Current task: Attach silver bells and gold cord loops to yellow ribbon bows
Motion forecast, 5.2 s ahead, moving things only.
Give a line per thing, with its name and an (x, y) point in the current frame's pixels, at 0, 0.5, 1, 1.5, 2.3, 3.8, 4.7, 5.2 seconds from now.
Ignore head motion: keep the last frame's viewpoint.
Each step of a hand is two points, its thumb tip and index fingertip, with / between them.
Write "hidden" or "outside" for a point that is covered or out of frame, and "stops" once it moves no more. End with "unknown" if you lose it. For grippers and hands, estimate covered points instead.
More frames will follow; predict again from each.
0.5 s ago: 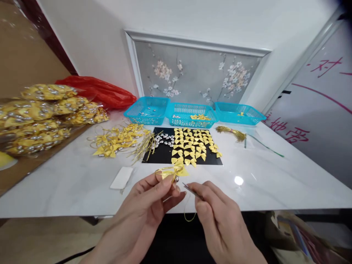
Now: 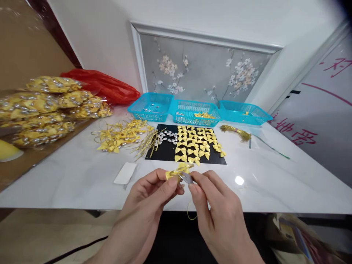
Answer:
yellow bow with bell and gold loop: (179, 172) (182, 172) (175, 171) (182, 177) (180, 182) (188, 184) (179, 185) (174, 186)
metal thread snips: (188, 178) (189, 176) (234, 152) (234, 155) (234, 161) stops
left hand: (180, 176)/(177, 182) (181, 176)/(180, 183) (173, 172)/(168, 177) (182, 178)/(178, 181) (174, 184)/(179, 189) (175, 184)/(185, 192) (180, 188)/(183, 167) (180, 183)/(182, 183)
right hand: (194, 185)/(186, 175) (197, 182)/(188, 179) (240, 159)/(233, 155) (218, 166)/(217, 158) (199, 183)/(184, 185) (192, 184)/(191, 188) (190, 182)/(186, 182) (186, 185)/(184, 191)

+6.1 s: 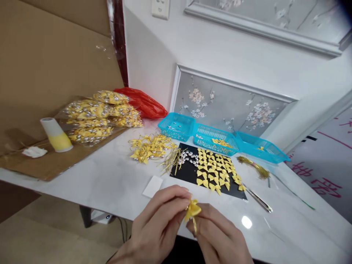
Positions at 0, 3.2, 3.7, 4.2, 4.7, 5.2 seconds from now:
left hand: (176, 206)/(192, 204) (203, 254)/(207, 258) (152, 198)/(155, 190) (149, 197)/(154, 177) (159, 202)/(161, 183) (158, 196)/(159, 189)

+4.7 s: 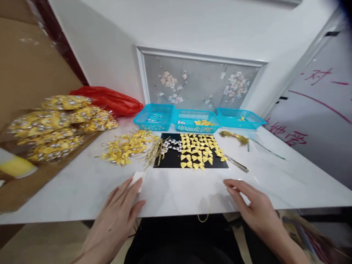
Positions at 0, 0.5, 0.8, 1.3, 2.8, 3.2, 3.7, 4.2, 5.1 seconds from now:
needle with yellow thread: (202, 219) (202, 219) (202, 215) (204, 210) (187, 184) (188, 191) (190, 194) (191, 196) (188, 199)
left hand: (141, 200)/(142, 181) (139, 195)/(143, 188) (138, 197)/(141, 179) (165, 189)/(167, 178) (184, 181)/(180, 190) (189, 182)/(186, 187) (200, 205)/(201, 221) (193, 198)/(191, 207) (190, 201)/(182, 209)
right hand: (230, 190)/(223, 185) (211, 212)/(206, 210) (212, 195)/(211, 203) (207, 178)/(207, 183) (202, 185)/(203, 193) (198, 195)/(194, 205) (199, 193)/(200, 205) (198, 195)/(196, 206) (197, 196)/(196, 207)

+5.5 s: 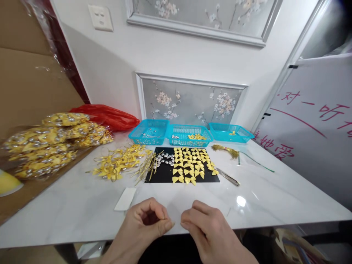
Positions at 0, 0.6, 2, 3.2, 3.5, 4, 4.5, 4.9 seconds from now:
metal thread snips: (228, 177) (228, 177) (228, 177) (238, 178) stops
yellow ribbon bow: (215, 172) (215, 172) (215, 172) (191, 205) (185, 199) (185, 192) (187, 192) (191, 200)
needle with yellow thread: (177, 224) (179, 237) hidden hidden (207, 224) (190, 197) (189, 200) (195, 224)
left hand: (176, 219)/(162, 223) (174, 243)/(164, 241) (179, 200)/(177, 200) (193, 201)/(195, 192) (186, 198)/(183, 195) (180, 201)/(181, 192) (185, 196)/(180, 193) (185, 199)/(183, 197)
right hand: (188, 218)/(182, 233) (213, 214)/(208, 224) (232, 177)/(234, 180) (201, 201)/(201, 208) (213, 196)/(204, 191) (199, 201)/(189, 201) (195, 204)/(187, 206) (203, 203)/(190, 205)

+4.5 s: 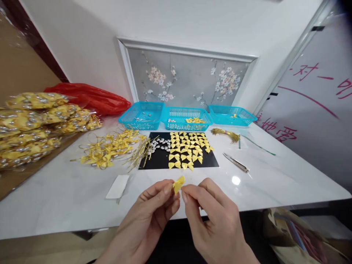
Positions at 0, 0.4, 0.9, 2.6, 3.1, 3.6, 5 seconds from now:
yellow ribbon bow: (178, 185) (181, 194) (172, 200) (166, 196) (174, 186) stops
needle with yellow thread: (181, 192) (188, 218) (183, 223) hidden hidden hidden (184, 201)
left hand: (177, 187)/(172, 184) (177, 191)/(175, 188) (176, 196)/(176, 195) (162, 191)/(169, 192) (156, 167)/(160, 168) unknown
right hand: (189, 196)/(179, 200) (197, 195)/(183, 198) (193, 197)/(180, 201) unknown

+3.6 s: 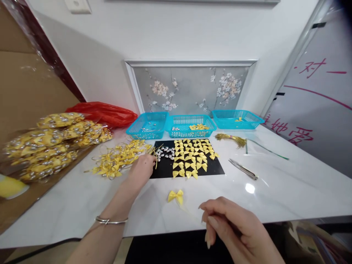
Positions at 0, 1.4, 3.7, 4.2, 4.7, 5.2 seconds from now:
yellow ribbon bow: (175, 197) (175, 197) (184, 202) (174, 209) (176, 210) (173, 207)
needle with yellow thread: hidden (186, 212) hidden hidden (194, 231) (179, 216)
small silver bell: hidden (180, 209) (179, 195) (177, 201) (175, 209) (172, 213)
right hand: (214, 214)/(199, 213) (191, 208)/(182, 213) unknown

